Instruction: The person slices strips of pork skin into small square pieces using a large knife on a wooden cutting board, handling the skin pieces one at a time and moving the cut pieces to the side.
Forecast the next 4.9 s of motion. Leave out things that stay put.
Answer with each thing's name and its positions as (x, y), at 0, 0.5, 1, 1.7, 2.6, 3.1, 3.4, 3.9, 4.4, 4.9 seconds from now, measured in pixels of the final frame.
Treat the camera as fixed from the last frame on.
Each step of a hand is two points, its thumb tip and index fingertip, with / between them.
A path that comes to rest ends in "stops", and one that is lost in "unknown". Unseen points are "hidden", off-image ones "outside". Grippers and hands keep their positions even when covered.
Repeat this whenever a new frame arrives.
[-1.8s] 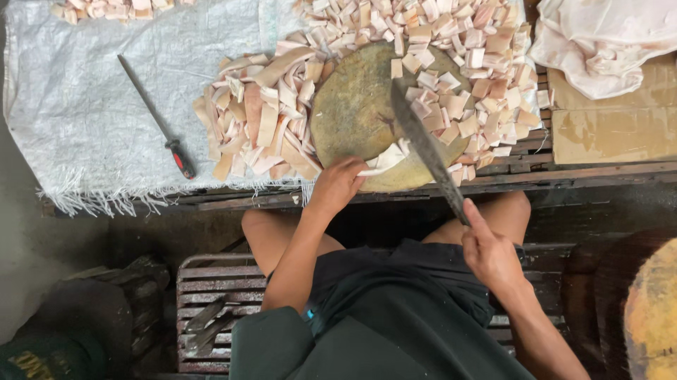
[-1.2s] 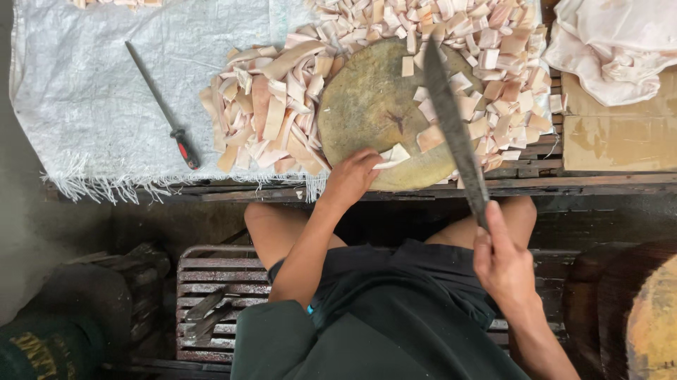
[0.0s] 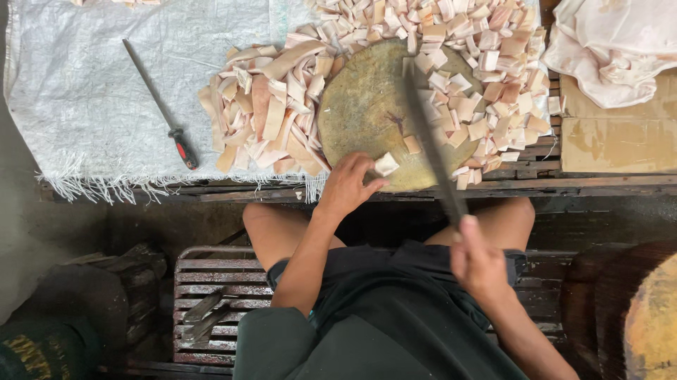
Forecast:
large knife: (435, 153) (407, 187) (450, 99) (433, 157) (393, 181) (356, 165) (367, 174) (434, 142) (477, 121) (455, 130)
fatty pork skin strip: hidden hidden hidden (281, 87) (352, 164) (349, 177) (336, 170) (394, 152) (397, 161) (396, 161)
curled pork fat trimming: hidden hidden hidden hidden hidden (370, 148) (370, 148) (440, 114) (423, 109) (423, 109)
left hand: (385, 182)/(371, 165) (338, 158)/(335, 148) (295, 110)/(291, 83) (281, 93)/(283, 81) (341, 153)/(325, 147) (341, 160)/(323, 151) (328, 151)/(314, 136) (385, 160)/(391, 146) (383, 177)/(381, 159) (390, 173)/(385, 156)
right hand: (455, 236)/(464, 211) (463, 248)/(458, 215) (474, 157)/(478, 127) (443, 206)/(448, 177) (434, 247)/(432, 214) (407, 232)/(397, 200) (419, 241)/(409, 209) (461, 207)/(464, 178) (480, 227)/(502, 201) (473, 226)/(488, 201)

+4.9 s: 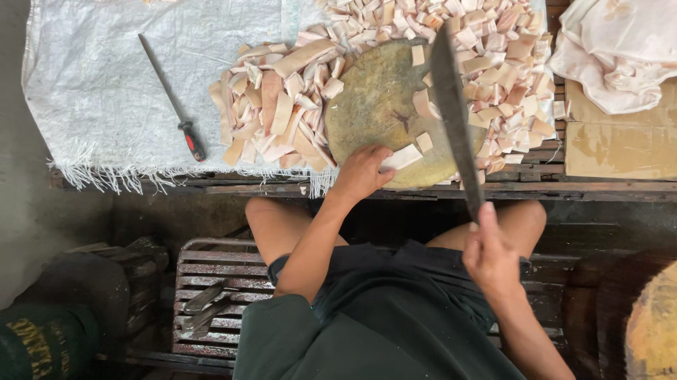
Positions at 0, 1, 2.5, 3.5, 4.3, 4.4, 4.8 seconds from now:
large knife: (457, 129) (401, 166) (452, 139) (433, 149) (408, 188) (430, 160) (435, 145)
fatty pork skin strip: (398, 159) (385, 165) hidden hidden hidden hidden hidden
left hand: (392, 170)/(387, 154) (384, 177)/(376, 161) (389, 182)/(398, 162) (392, 178)/(387, 165) (321, 152)/(306, 139) (324, 150)/(309, 135) (322, 150)/(296, 132)
right hand: (472, 224)/(487, 199) (445, 241)/(442, 209) (478, 221)/(486, 190) (469, 241)/(474, 208) (461, 248)/(455, 215) (470, 227)/(469, 196) (462, 210)/(464, 182)

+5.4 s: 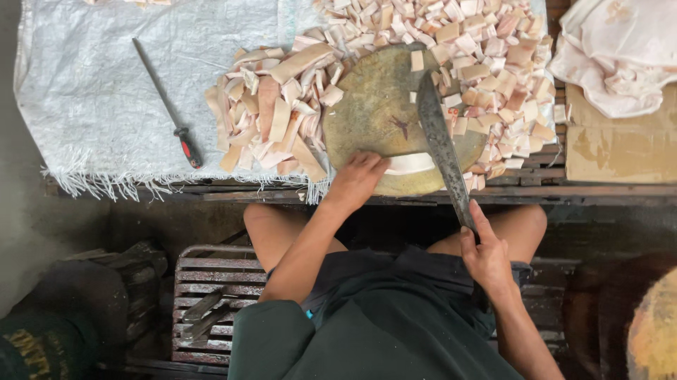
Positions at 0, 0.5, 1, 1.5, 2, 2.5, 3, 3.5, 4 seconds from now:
large knife: (446, 160) (424, 163) (409, 164) (399, 166) (400, 165) (399, 170) (399, 158) (415, 145) (492, 77)
long pork skin strip: (404, 165) (398, 169) (392, 169) (378, 174) (382, 168) (378, 168) (379, 163) hidden hidden
tan pork skin strip: (308, 159) (308, 159) (308, 159) (308, 159) (308, 159) (308, 159) (308, 159) (297, 155) (288, 130)
left hand: (376, 172)/(388, 157) (379, 185)/(382, 171) (384, 181)/(379, 167) (365, 192)/(358, 179) (376, 181)/(368, 169) (376, 174)/(369, 163) (375, 181)/(366, 164) (316, 166)/(294, 153) (296, 140)/(281, 131)
right hand: (465, 230)/(474, 200) (455, 244)/(456, 212) (444, 242)/(445, 209) (437, 242)/(435, 210) (440, 239)/(438, 208) (438, 239)/(436, 207) (441, 233)/(439, 204) (473, 198)/(461, 172) (504, 130)/(513, 98)

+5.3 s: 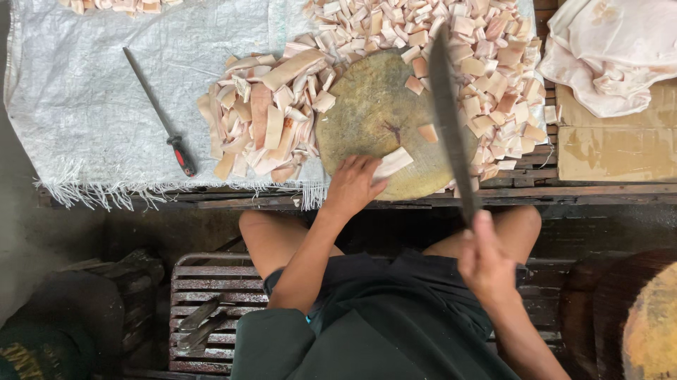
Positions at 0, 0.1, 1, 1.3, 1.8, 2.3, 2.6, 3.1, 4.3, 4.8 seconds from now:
large knife: (453, 132) (413, 159) (425, 162) (447, 138) (465, 122) (411, 162) (422, 140) (436, 107) (437, 167) (437, 168)
tan pork skin strip: (389, 165) (388, 165) (387, 161) (392, 157) (385, 161) (375, 166) hidden hidden hidden hidden
wide pork skin strip: (292, 69) (292, 69) (292, 69) (292, 69) (292, 69) (292, 69) (292, 69) (292, 62) (401, 165) (401, 160)
left hand: (383, 180)/(376, 161) (379, 183)/(374, 164) (378, 176)/(374, 164) (381, 173)/(376, 159) (385, 175)/(371, 159) (357, 165)/(347, 145) (292, 122)/(275, 98) (284, 78)/(275, 58) (383, 184)/(384, 165) (383, 182)/(383, 166)
right hand: (463, 239)/(477, 208) (453, 241)/(453, 207) (460, 244)/(463, 210) (458, 236)/(472, 209) (469, 238)/(484, 212) (458, 241)/(458, 212) (475, 197)/(467, 170) (464, 165)/(467, 139) (474, 239)/(476, 206) (472, 239)/(477, 210)

